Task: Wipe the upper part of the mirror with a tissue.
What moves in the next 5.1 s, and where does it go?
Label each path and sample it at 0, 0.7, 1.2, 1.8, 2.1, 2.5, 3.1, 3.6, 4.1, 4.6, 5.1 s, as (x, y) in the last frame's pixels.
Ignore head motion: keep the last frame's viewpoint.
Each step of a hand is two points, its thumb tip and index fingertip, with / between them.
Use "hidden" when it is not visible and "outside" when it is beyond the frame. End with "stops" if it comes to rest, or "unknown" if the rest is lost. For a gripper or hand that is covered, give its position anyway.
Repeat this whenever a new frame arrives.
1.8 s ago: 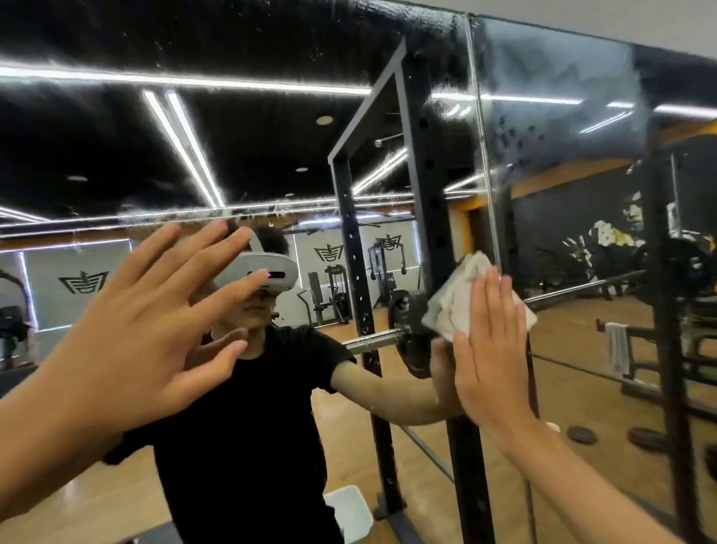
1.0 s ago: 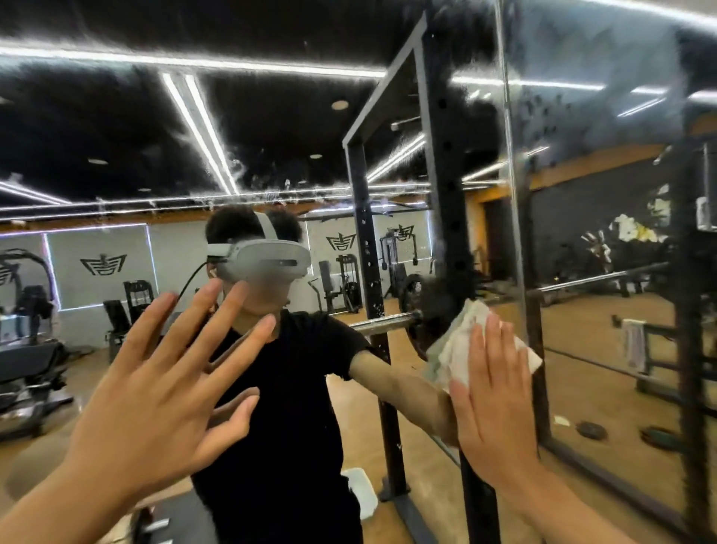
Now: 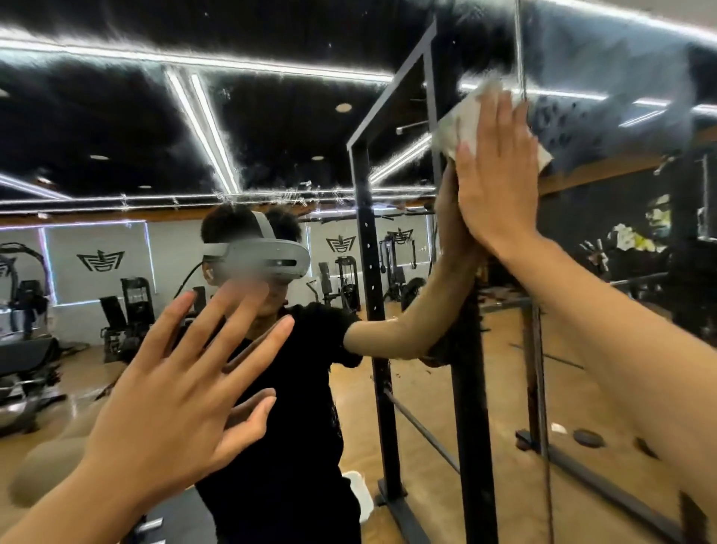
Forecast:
folded white tissue: (491, 135) (398, 220) (321, 146) (318, 96) (305, 163) (362, 188) (409, 246) (459, 252) (455, 267) (485, 266) (493, 268)
left hand: (267, 385)/(277, 309) (267, 386)/(278, 309) (268, 384)/(276, 309) (269, 386)/(272, 308) (265, 389)/(270, 312) (267, 383)/(271, 309) (264, 375)/(268, 308) (263, 370)/(259, 301) (262, 372)/(251, 297) (265, 371)/(251, 297) (259, 369)/(247, 299)
right hand: (466, 142)/(500, 97) (367, 251)/(384, 189) (288, 171)/(311, 100) (282, 121)/(306, 46) (285, 198)/(275, 128) (323, 205)/(355, 148) (373, 249)/(411, 204) (430, 254)/(465, 214) (428, 276)/(458, 231) (460, 272)/(489, 232) (472, 282)/(494, 240)

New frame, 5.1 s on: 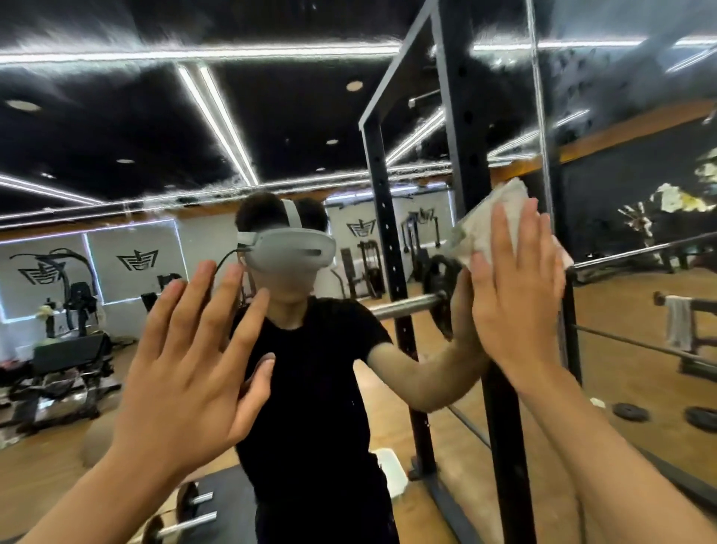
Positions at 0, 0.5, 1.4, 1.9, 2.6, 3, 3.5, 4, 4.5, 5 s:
folded white tissue: (506, 234) (510, 235) (337, 305) (153, 222) (23, 181) (99, 65) (236, 162) (29, 164) (319, 219) (235, 288)
left hand: (268, 348)/(252, 280) (268, 346)/(254, 281) (35, 397)/(30, 306) (57, 397)/(33, 310) (53, 394)/(36, 313) (63, 392)/(40, 312) (59, 392)/(37, 314) (53, 392)/(30, 312) (64, 390)/(31, 308) (49, 394)/(8, 306)
right hand: (484, 251)/(506, 205) (485, 251)/(509, 208) (309, 330)/(325, 271) (123, 268)/(118, 194) (16, 237)/outside (64, 105)/(70, 23) (226, 208)/(217, 138) outside (286, 242)/(308, 182) (218, 331)/(198, 267)

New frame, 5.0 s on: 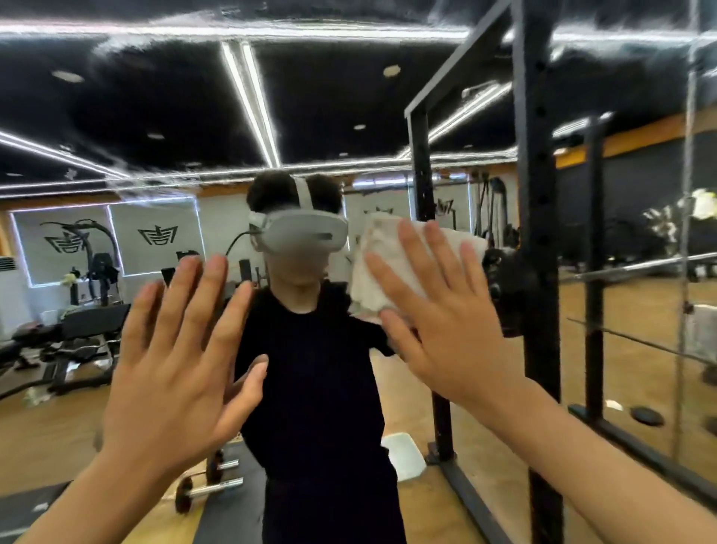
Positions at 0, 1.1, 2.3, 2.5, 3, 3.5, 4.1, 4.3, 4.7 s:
folded white tissue: (412, 269) (360, 312) (296, 189) (297, 184) outside (192, 104) (111, 186) (154, 166) (71, 240)
left hand: (259, 351)/(235, 272) (257, 345)/(237, 273) outside outside outside outside outside outside outside
right hand: (390, 306)/(381, 249) (318, 335)/(340, 274) (261, 215)/(285, 152) (262, 198)/(310, 147) outside (148, 121)/(175, 47) (75, 217)/(78, 142) (100, 168)/(148, 99) (44, 271)/(25, 198)

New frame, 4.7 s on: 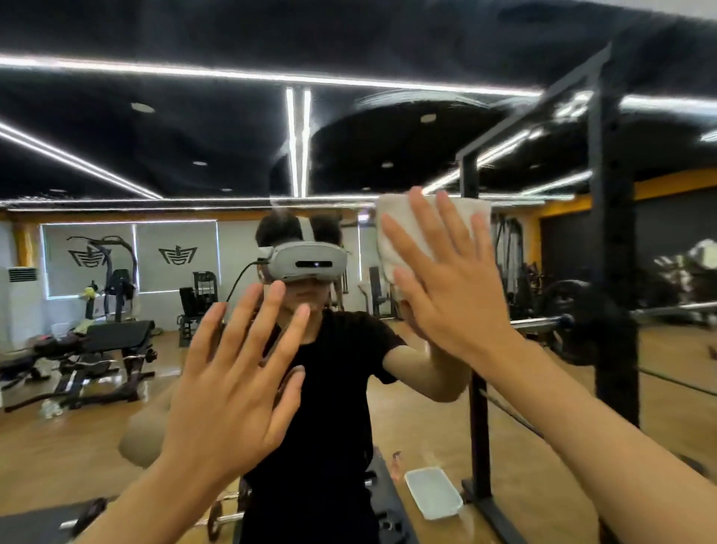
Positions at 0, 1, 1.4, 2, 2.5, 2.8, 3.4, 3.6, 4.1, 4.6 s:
folded white tissue: (430, 243) (428, 284) (549, 308) (542, 329) (435, 331) (407, 154) (359, 172) (361, 181) (359, 183) (322, 310)
left hand: (295, 362)/(293, 300) (297, 360)/(284, 294) (297, 358)/(281, 293) (297, 359)/(282, 295) (297, 363)/(284, 298) (299, 360)/(285, 296) (301, 359)/(290, 295) (290, 371)/(288, 300) (80, 355)/(74, 269) (75, 369)/(85, 289)
right hand: (403, 265)/(395, 213) (390, 292)/(411, 241) (520, 318)/(537, 276) (511, 338)/(522, 295) (399, 349)/(397, 296) (373, 169)/(385, 117) (319, 193)/(325, 137) (319, 201)/(326, 144) (317, 202)/(326, 145) (285, 328)/(299, 272)

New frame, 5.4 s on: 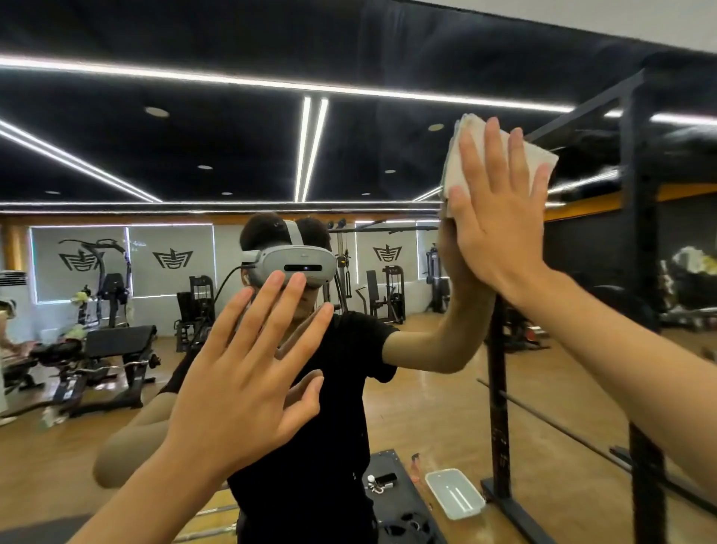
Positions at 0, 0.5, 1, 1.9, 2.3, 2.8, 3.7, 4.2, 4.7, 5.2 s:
folded white tissue: (495, 166) (479, 224) (447, 339) (433, 161) (409, 184) (396, 167) (382, 329) (383, 379) (508, 328) (382, 304)
left hand: (315, 366)/(316, 296) (314, 367)/(316, 297) (316, 367)/(315, 298) (311, 363)/(304, 286) (307, 363)/(299, 289) (309, 357)/(299, 287) (304, 356)/(302, 285) (307, 356)/(299, 287) (310, 354)/(305, 285) (178, 383)/(177, 301)
right hand: (457, 182)/(469, 130) (453, 255)/(436, 203) (433, 380)/(401, 337) (391, 172)/(406, 120) (388, 216)/(373, 165) (350, 183)/(357, 125) (356, 359)/(345, 302) (335, 396)/(347, 335) (475, 325)/(499, 284) (344, 321)/(357, 266)

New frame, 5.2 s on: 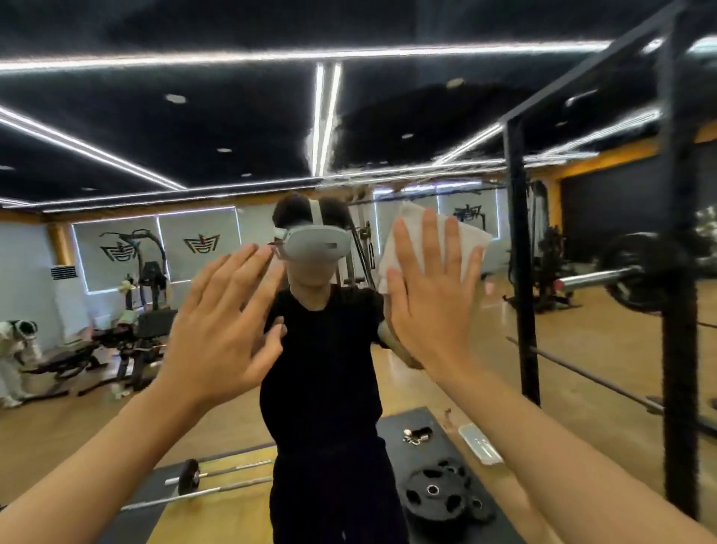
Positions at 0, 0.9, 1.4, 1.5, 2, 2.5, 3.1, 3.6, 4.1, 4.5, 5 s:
folded white tissue: (430, 249) (433, 266) (246, 265) (330, 243) (180, 169) (392, 134) (246, 162) (280, 154) (376, 185) (251, 286) (328, 295)
left hand: (280, 316)/(273, 255) (181, 355)/(163, 286) (178, 355)/(158, 288) (180, 355)/(158, 288) (181, 356)/(161, 291) (183, 354)/(164, 290) (177, 356)/(161, 290) (177, 349)/(159, 285) stops
right hand: (399, 264)/(407, 219) (407, 279)/(417, 231) (227, 298)/(206, 248) (311, 269)/(297, 221) (133, 199)/(129, 137) (361, 150)/(376, 100) (222, 191)/(207, 140) (247, 174)/(256, 120) (350, 205)/(358, 156) (207, 311)/(203, 256) (288, 303)/(309, 257)

